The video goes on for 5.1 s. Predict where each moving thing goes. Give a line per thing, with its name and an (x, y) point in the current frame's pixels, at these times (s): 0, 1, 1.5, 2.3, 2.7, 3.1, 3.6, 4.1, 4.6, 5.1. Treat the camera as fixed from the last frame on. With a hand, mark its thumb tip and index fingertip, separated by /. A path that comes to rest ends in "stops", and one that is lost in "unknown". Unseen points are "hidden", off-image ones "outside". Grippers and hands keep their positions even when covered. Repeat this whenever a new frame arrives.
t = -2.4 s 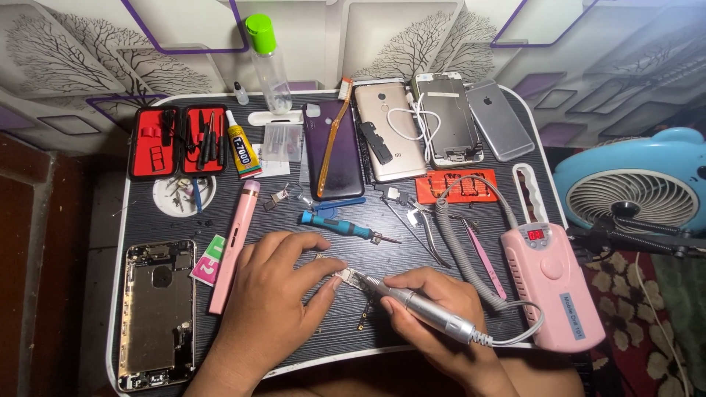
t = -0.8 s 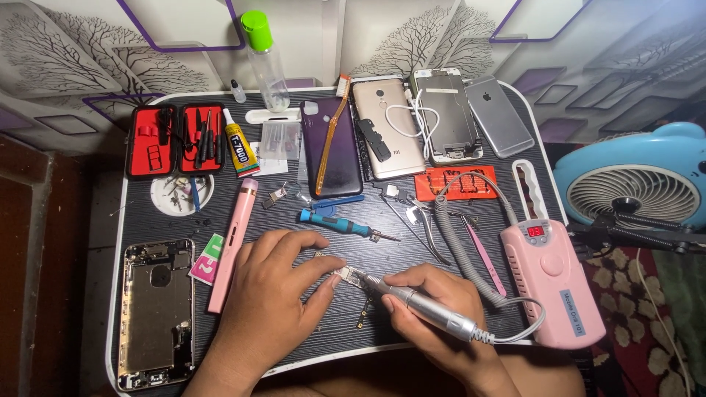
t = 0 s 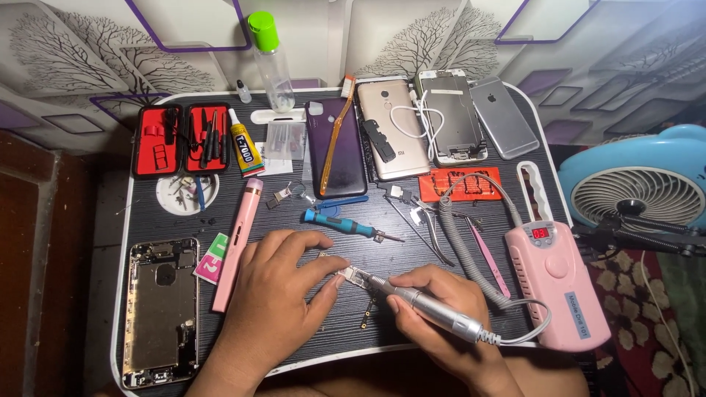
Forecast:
silver rotary drill handpiece: (438, 313) (453, 316) (445, 318) (423, 321) stops
left hand: (340, 280)/(345, 263) (341, 287)/(344, 265) (340, 287)/(344, 270) (336, 288)/(341, 274) stops
right hand: (392, 302)/(392, 288) (410, 300)/(393, 278) (395, 304)/(391, 286) (382, 311)/(387, 293) stops

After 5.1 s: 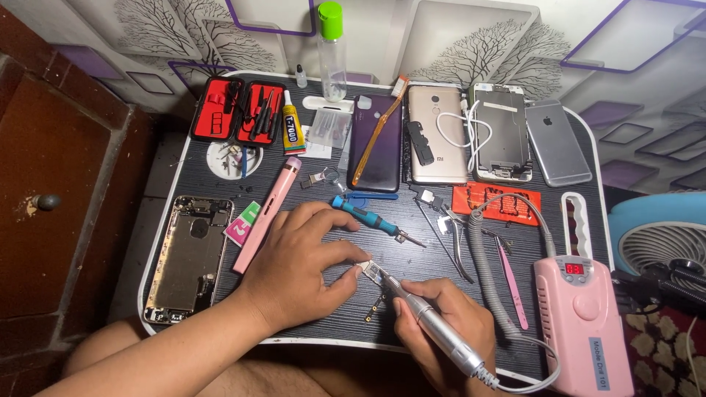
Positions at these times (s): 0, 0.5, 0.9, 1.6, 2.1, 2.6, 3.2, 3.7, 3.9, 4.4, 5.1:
silver rotary drill handpiece: (439, 329) (439, 330) (437, 331) (436, 332) (460, 345) (457, 335) (482, 320) (461, 315) (463, 311) (460, 314) (473, 310)
left hand: (356, 272)/(362, 262) (356, 272)/(362, 263) (356, 272)/(362, 263) (357, 271)/(363, 263) (361, 270)/(367, 261) (367, 268)/(371, 250) (366, 273)/(368, 254) (369, 272)/(374, 242) (369, 275)/(374, 242) (367, 271)/(371, 245) (365, 266)/(368, 241)
right hand: (396, 307)/(405, 292) (395, 309)/(402, 294) (394, 310)/(402, 296) (393, 309)/(401, 295) (416, 311)/(420, 302) (422, 307)/(423, 276) (425, 282)/(430, 295) (404, 283)/(417, 293) (405, 279)/(420, 292) (404, 283)/(413, 287) (411, 274)/(421, 275)

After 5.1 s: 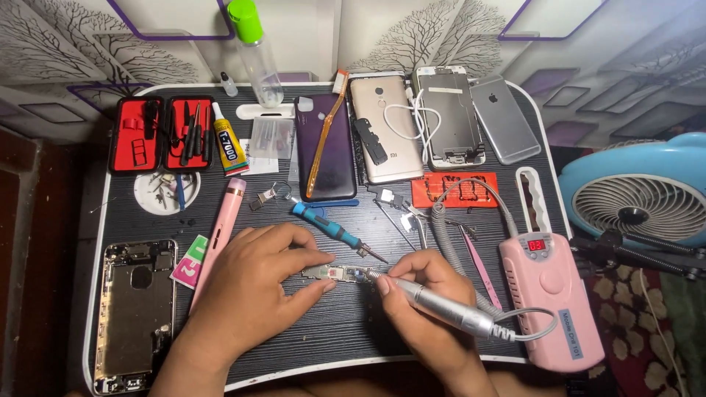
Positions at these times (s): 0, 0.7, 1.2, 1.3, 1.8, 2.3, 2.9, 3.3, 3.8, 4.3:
silver rotary drill handpiece: (446, 309) (443, 306) (434, 304) (432, 303) stops
left hand: (332, 283)/(331, 256) (331, 285)/(331, 265) stops
right hand: (381, 283)/(391, 281) (383, 283)/(391, 289) (372, 286)/(384, 291) stops

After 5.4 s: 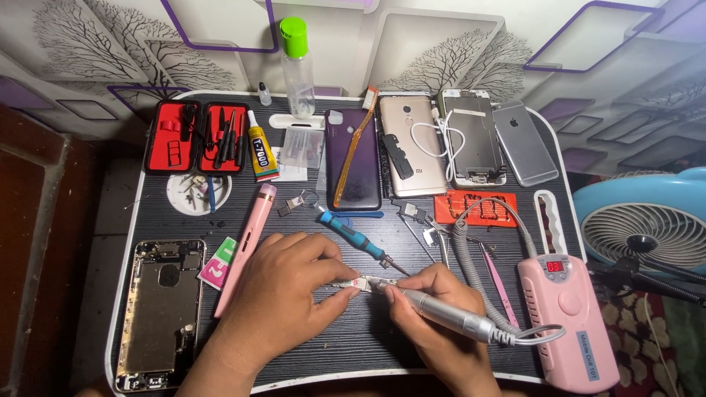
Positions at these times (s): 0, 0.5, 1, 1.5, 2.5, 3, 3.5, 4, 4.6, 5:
silver rotary drill handpiece: (447, 315) (447, 316) (448, 316) (449, 317) (450, 314) (451, 315) (481, 369) outside (394, 364) (384, 360)
left hand: (356, 291)/(355, 279) (354, 291)/(354, 281) (355, 292)/(354, 280) (355, 292)/(354, 280) (356, 292)/(353, 281) (356, 293)/(353, 280) (430, 372)/(427, 392) (440, 393)/outside (383, 351)/(403, 347) (374, 349)/(393, 343)
right hand: (387, 295)/(399, 299) (388, 297)/(400, 303) (388, 296)/(399, 303) (390, 297)/(401, 305) (389, 292)/(401, 297) (392, 292)/(403, 298) (461, 375)/(446, 316) outside/(449, 327) (584, 319)/(580, 282) (567, 309)/(555, 281)

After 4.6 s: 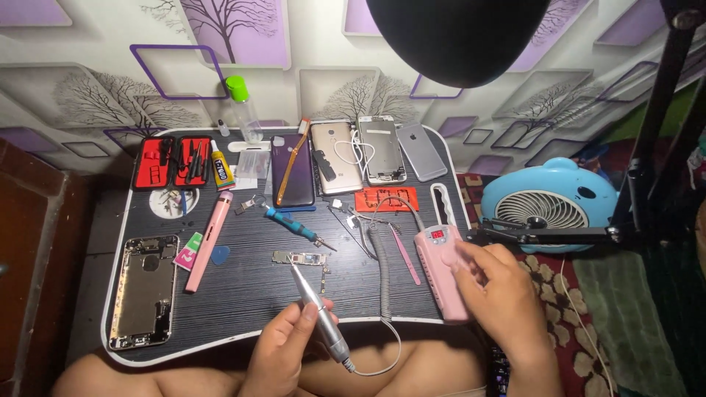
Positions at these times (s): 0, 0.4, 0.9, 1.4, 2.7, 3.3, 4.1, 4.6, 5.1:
right hand: (458, 269)/(458, 245) (450, 266)/(444, 248) (447, 265)/(449, 258) (447, 262)/(450, 256) (443, 251)/(459, 261) (440, 246)/(457, 260) (441, 256)/(443, 247) (449, 265)/(455, 233) (459, 268)/(449, 237)

